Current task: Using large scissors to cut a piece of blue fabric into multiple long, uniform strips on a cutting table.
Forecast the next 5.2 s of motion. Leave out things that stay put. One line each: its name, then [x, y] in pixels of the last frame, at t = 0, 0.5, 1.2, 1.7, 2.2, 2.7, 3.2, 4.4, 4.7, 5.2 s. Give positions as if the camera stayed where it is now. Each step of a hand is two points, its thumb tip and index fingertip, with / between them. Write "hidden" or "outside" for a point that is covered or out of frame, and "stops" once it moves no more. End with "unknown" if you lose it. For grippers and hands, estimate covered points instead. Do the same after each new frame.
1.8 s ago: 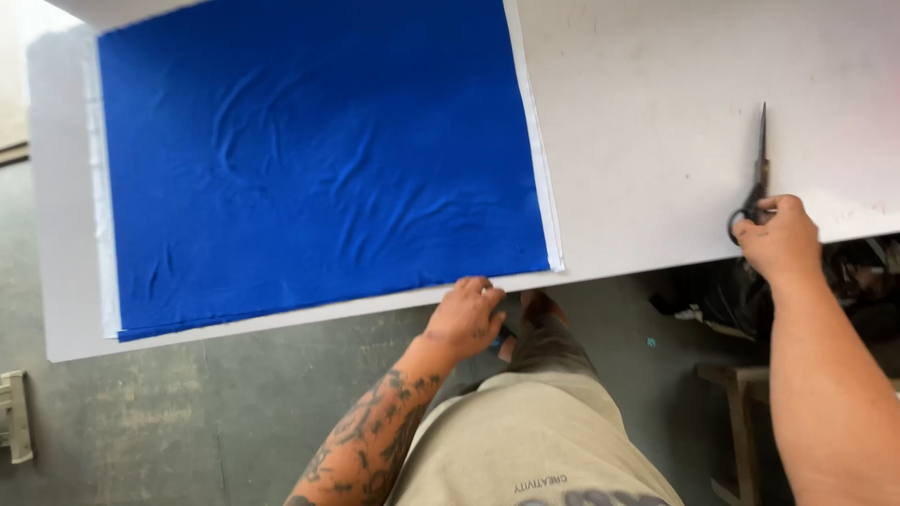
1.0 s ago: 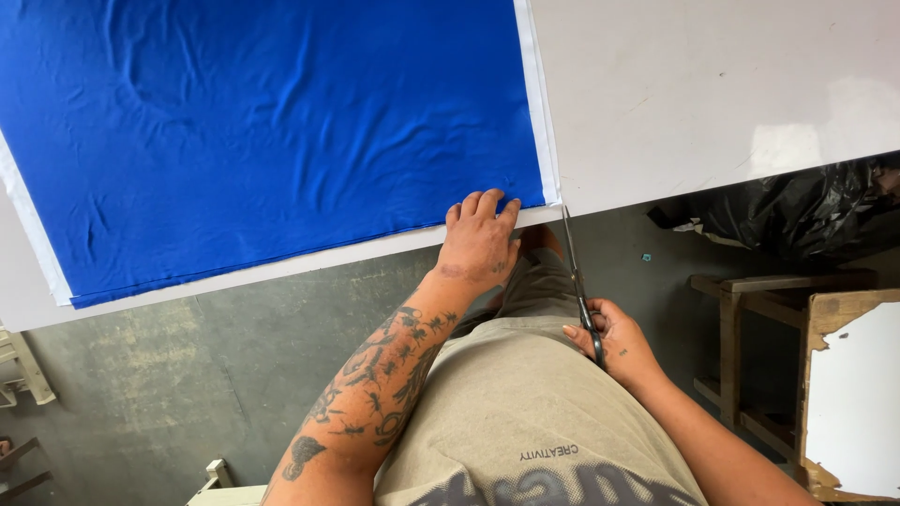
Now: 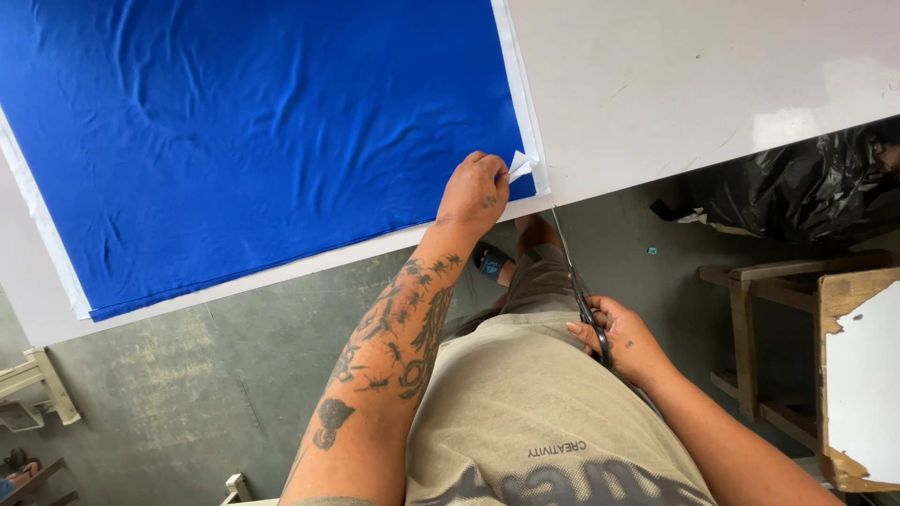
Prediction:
large black-handled scissors: [578, 287] [562, 269] [548, 254] [549, 252] [546, 241] [543, 228] [535, 200] [526, 163] [519, 144] [516, 123]
left hand: [501, 176]/[502, 176] [506, 212]/[509, 191] [518, 222]/[527, 190] [518, 223]/[528, 192] [520, 223]/[527, 195] [516, 224]/[522, 202] [513, 226]/[521, 208] [500, 217]/[509, 207] [428, 139]/[424, 108] [432, 118]/[405, 84]
right hand: [567, 326]/[576, 309] [548, 310]/[561, 293] [529, 283]/[548, 269] [530, 282]/[551, 275] [525, 273]/[548, 264] [526, 264]/[545, 259] [511, 234]/[535, 233] [504, 200]/[530, 208] [500, 175]/[524, 188] [495, 152]/[523, 166]

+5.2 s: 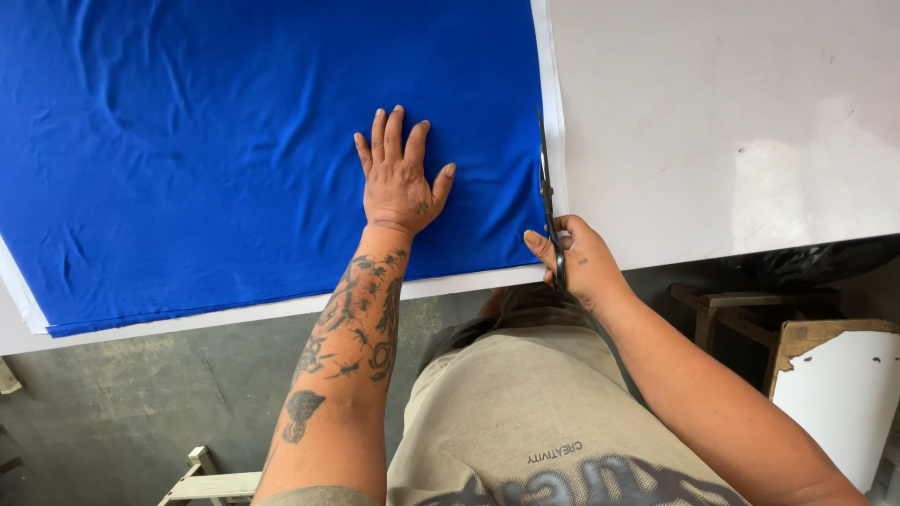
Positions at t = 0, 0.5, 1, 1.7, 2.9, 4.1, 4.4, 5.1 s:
large black-handled scissors: [547, 194] [546, 185] [544, 161] [541, 124] [535, 63] outside outside outside
right hand: [524, 227]/[546, 233] [523, 222]/[544, 226] [522, 201]/[542, 207] [514, 156]/[538, 174] [504, 99]/[533, 121] [496, 32]/[525, 61] outside/[524, 27] outside

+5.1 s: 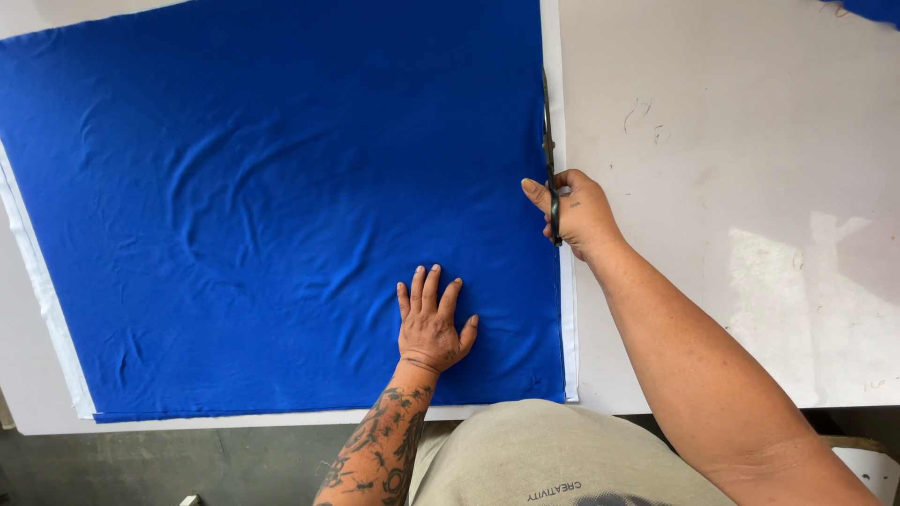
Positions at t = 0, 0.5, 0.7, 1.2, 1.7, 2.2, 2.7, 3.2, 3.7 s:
large black-handled scissors: [548, 146] [548, 121] [546, 124] [544, 93] [542, 68] [545, 44] [543, 30] [543, 21] [556, 44]
right hand: [522, 177]/[545, 191] [517, 143]/[545, 163] [519, 152]/[544, 169] [513, 122]/[543, 139] [510, 86]/[541, 111] [510, 61]/[547, 88] [512, 50]/[550, 72] [511, 40]/[547, 63] [529, 65]/[550, 101]

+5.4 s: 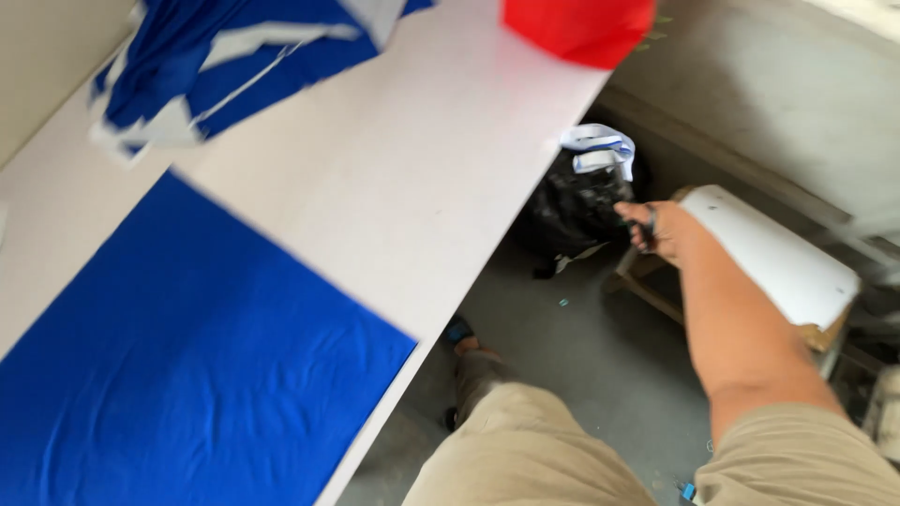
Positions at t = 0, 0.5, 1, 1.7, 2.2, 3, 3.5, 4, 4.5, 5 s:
large black-handled scissors: [645, 229] [598, 374] [629, 356] [452, 383] [493, 387] [448, 391] [443, 387] [443, 386] [422, 374] [411, 368]
right hand: [610, 207]/[621, 220] [579, 379]/[603, 390] [609, 380]/[633, 380] [476, 424]/[479, 393] [507, 425]/[512, 403] [454, 426]/[466, 406] [449, 427]/[461, 402] [453, 424]/[464, 407] [427, 411]/[445, 392] [415, 403]/[433, 389]

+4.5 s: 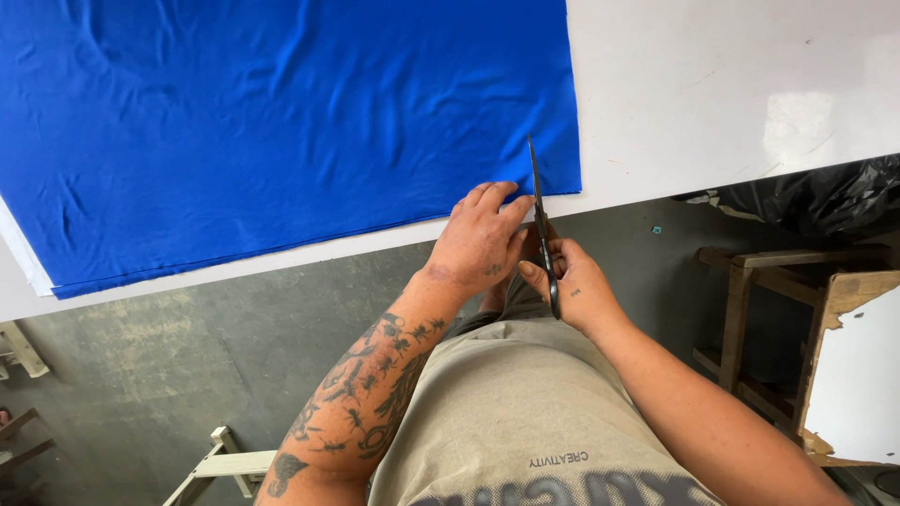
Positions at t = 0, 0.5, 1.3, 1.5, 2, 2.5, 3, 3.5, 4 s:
large black-handled scissors: [540, 219] [540, 207] [534, 174] [531, 169] [527, 136] [523, 113] [523, 100] [519, 76] [517, 43]
left hand: [522, 232]/[528, 200] [513, 236]/[525, 217] [501, 242]/[512, 244] [504, 241]/[515, 242] [507, 242]/[509, 245] [507, 239]/[507, 243] [406, 87]/[404, 44] [401, 40]/[382, 7] [412, 50]/[384, 14]
right hand: [518, 264]/[541, 254] [517, 249]/[536, 244] [508, 220]/[530, 220] [507, 213]/[528, 214] [501, 178]/[527, 187] [497, 157]/[523, 169] [496, 141]/[522, 154] [493, 119]/[520, 132] [489, 85]/[518, 102]

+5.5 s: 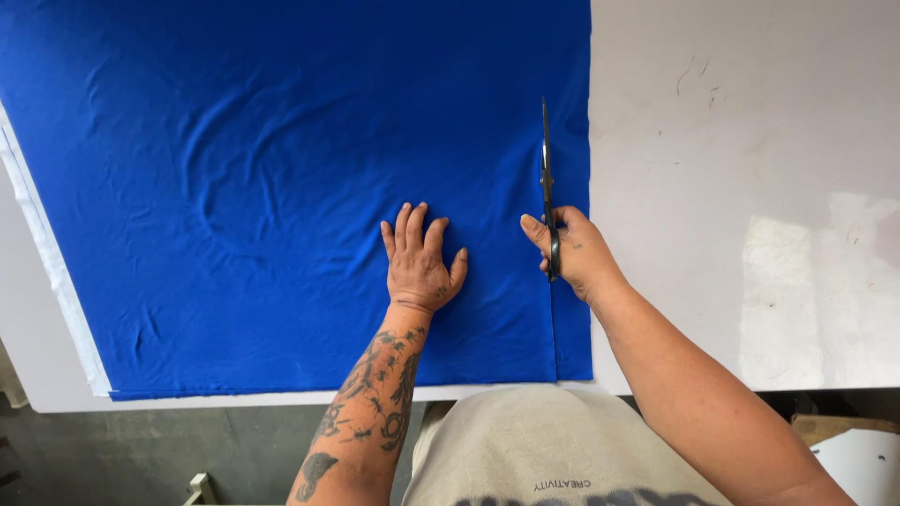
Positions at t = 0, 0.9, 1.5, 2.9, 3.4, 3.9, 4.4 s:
large black-handled scissors: [546, 183] [542, 148] [542, 110] [533, 12] outside outside outside
right hand: [521, 215]/[541, 228] [515, 175]/[535, 191] [514, 132]/[533, 154] [503, 30]/[526, 64] outside/[527, 38] outside/[528, 20] outside/[541, 17]

